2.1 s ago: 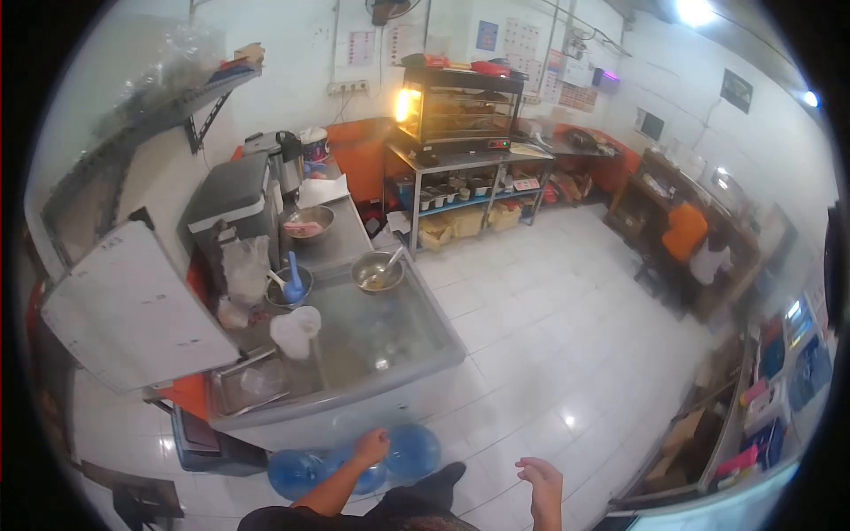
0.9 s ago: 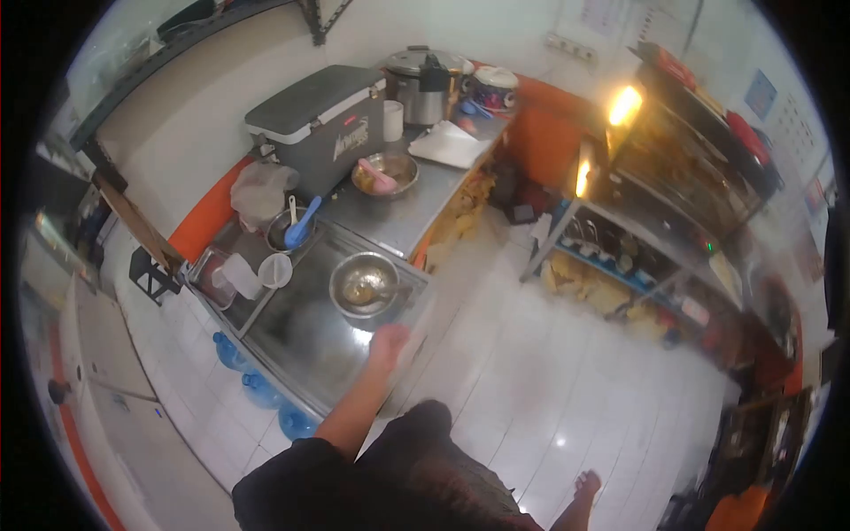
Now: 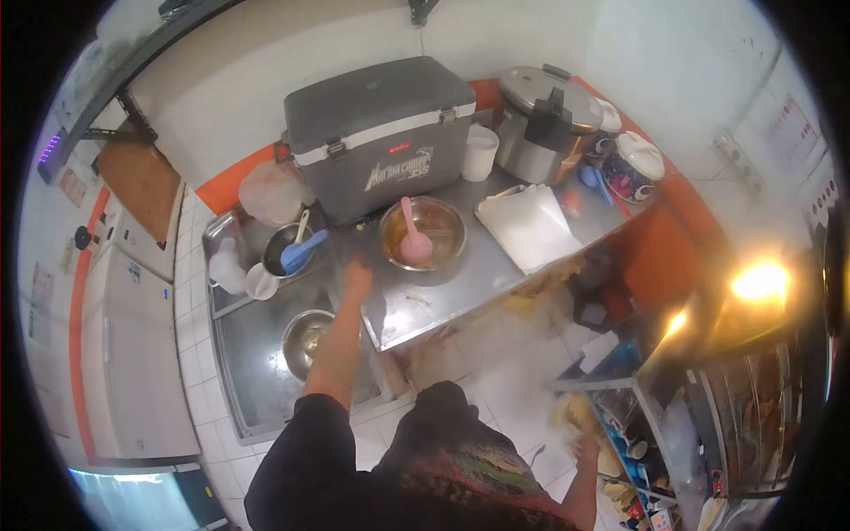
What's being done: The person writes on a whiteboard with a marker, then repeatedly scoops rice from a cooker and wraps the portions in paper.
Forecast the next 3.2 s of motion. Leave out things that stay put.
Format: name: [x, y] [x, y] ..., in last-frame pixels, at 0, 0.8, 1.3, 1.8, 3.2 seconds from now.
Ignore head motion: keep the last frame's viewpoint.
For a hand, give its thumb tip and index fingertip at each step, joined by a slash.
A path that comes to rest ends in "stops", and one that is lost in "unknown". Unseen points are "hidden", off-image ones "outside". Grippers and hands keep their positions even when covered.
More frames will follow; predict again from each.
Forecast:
left hand: [364, 266]/[363, 255] [374, 230]/[374, 221] [366, 262]/[363, 259] [405, 266]/[402, 257] [570, 227]/[569, 237]
right hand: [582, 437]/[580, 434] [586, 379]/[580, 381] [570, 304]/[568, 308] [559, 288]/[557, 291] [638, 235]/[635, 237]

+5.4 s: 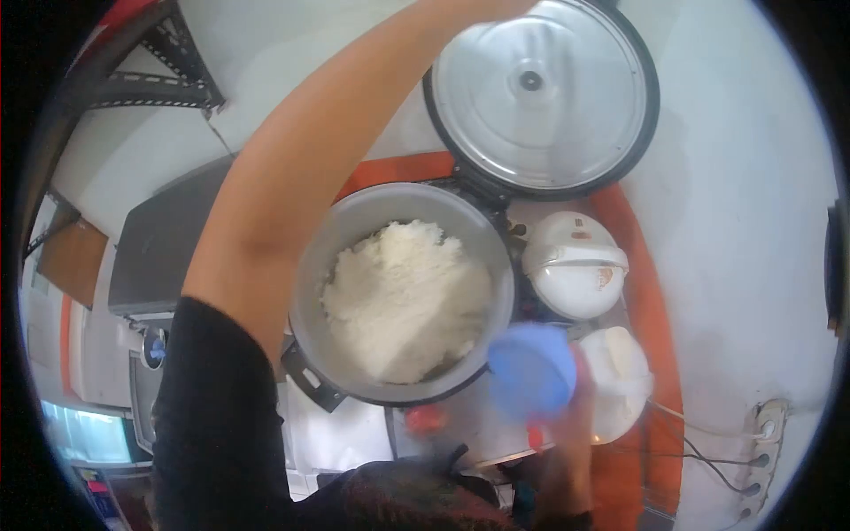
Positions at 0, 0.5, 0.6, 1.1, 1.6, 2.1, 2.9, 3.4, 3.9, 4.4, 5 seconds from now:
blue rice scoop: hidden [396, 236] [391, 240] [373, 307] [362, 255] [386, 292] [405, 312] [459, 306] [429, 241] [449, 313] [368, 339]

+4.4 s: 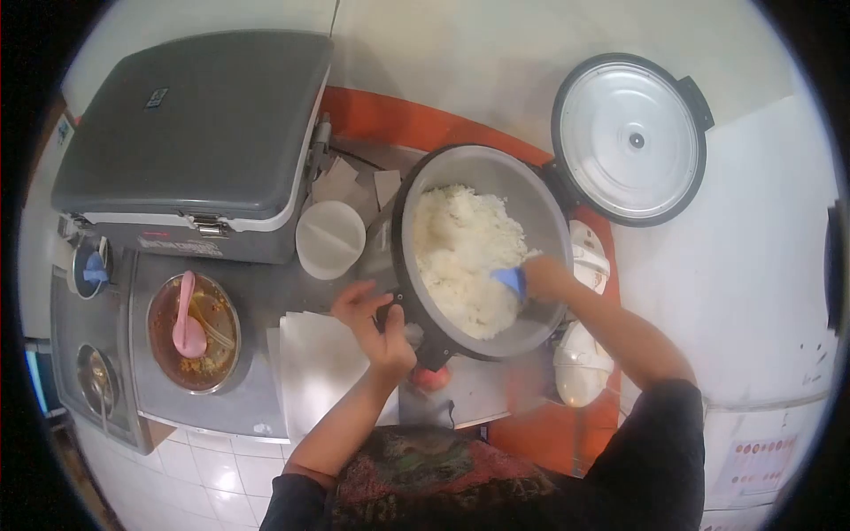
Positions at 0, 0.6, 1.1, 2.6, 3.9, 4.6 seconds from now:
blue rice scoop: [510, 280] [506, 294] [501, 226] [489, 307] [460, 297] [464, 251]
right hand: [533, 286]/[529, 280] [533, 306]/[514, 263] [528, 243]/[511, 213] [520, 304]/[511, 294] [486, 301]/[477, 290] [482, 275]/[474, 268]

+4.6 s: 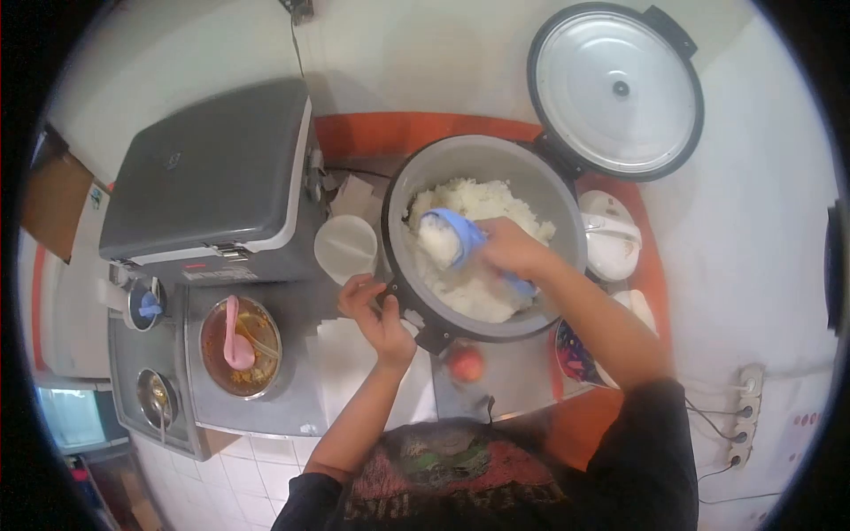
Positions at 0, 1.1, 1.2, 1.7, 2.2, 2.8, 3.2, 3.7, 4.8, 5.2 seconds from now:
blue rice scoop: [452, 238] [469, 254] [447, 318] [373, 375] [392, 373] [521, 344] stops
white paper rice wrapper: [372, 376] [372, 376] [372, 376] [372, 376] [372, 376] [372, 376] [373, 379] [363, 386] [377, 393] [375, 389]
left hand: [393, 301]/[382, 289] [363, 358]/[349, 336] [356, 383]/[345, 356] [352, 412]/[339, 364] [348, 359]/[348, 337] [358, 344]/[354, 321] [358, 354]/[355, 350] [340, 386]/[339, 382] [370, 402]/[368, 394] [349, 381]/[348, 377]
right hand: [474, 257]/[467, 252] [485, 315]/[480, 316] [458, 376]/[452, 374] [387, 407]/[378, 381] [405, 408]/[410, 379] [488, 386]/[503, 369] [400, 370]/[392, 353] [394, 407]/[371, 379] [383, 399]/[385, 392] [400, 379]/[398, 374]

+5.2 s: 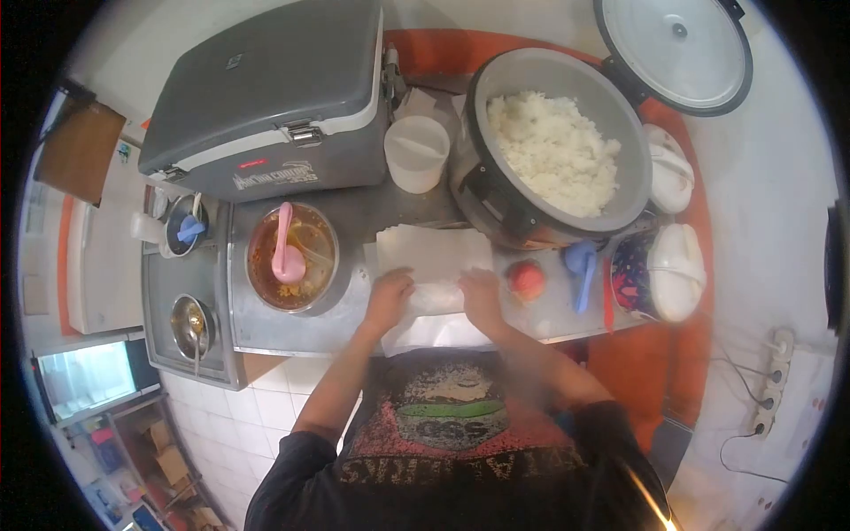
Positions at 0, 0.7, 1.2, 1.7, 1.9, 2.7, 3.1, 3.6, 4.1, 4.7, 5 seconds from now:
steel sauce bowl with pink ladle: [292, 258] [292, 258] [292, 258] [292, 258] [292, 258] [219, 299] [179, 328] stops
white paper rice wrapper: [436, 297] [435, 300] [436, 295] [424, 285] [394, 291] [408, 293] [401, 289] [393, 294] [412, 301] [422, 312] [412, 312]
left hand: [413, 286]/[411, 281] [409, 310]/[414, 302] [414, 297]/[413, 295] [405, 304]/[405, 293] [375, 309]/[377, 297] [229, 350]/[228, 346] [195, 355]/[198, 352] [199, 364]/[203, 362] [277, 251]/[253, 243] [357, 268]/[364, 249] [353, 315]/[363, 299]
right hand: [464, 286]/[462, 281] [470, 307]/[458, 294] [454, 278]/[457, 277] [402, 299]/[424, 272] [370, 309]/[378, 277] [391, 293]/[399, 273] [379, 293]/[390, 276] [377, 300]/[391, 284] [398, 305]/[413, 290] [412, 314]/[428, 301] [403, 314]/[420, 301]

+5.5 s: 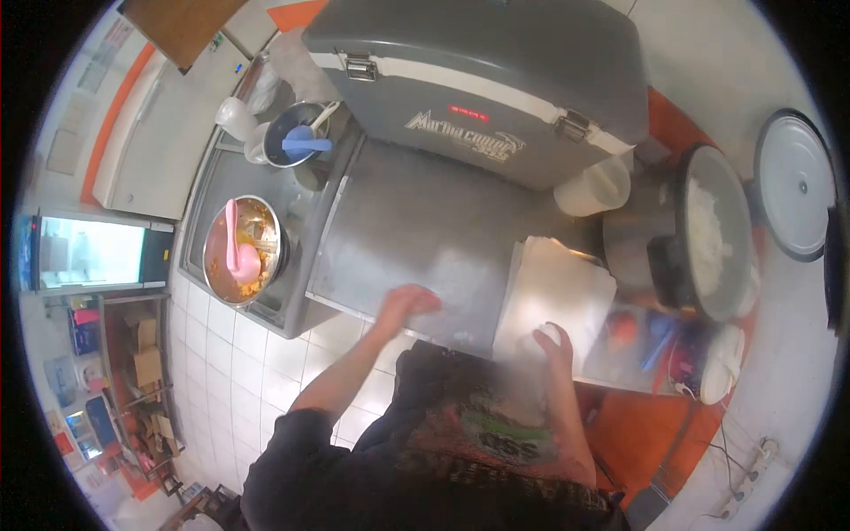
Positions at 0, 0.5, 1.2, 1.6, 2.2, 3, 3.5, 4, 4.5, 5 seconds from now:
blue rice scoop: [660, 331] [660, 331] [660, 331] [660, 331] [698, 351] [694, 258] [710, 233] [668, 315] [565, 310] [618, 320]
white paper rice wrapper: [546, 337] [539, 332] [384, 194] [375, 160] stops
portion of white rice: hidden hidden hidden hidden hidden hidden [693, 228] [647, 310] [594, 313] [555, 313]
left hand: [422, 292]/[433, 297] [450, 375]/[463, 356] [396, 203]/[372, 190] [382, 169]/[359, 173] [542, 356]/[538, 347] [692, 246]/[696, 221] [689, 249]/[695, 221] [537, 317]/[558, 273] [525, 326]/[546, 270] [538, 281]/[553, 261]
right hand: [537, 334]/[547, 323] [530, 324]/[541, 310] [560, 302]/[562, 293] [626, 365]/[641, 367] [684, 354]/[692, 354] [703, 276]/[699, 263] [714, 262]/[706, 257] [666, 349]/[659, 334] [575, 346]/[571, 317] [607, 356]/[628, 333]

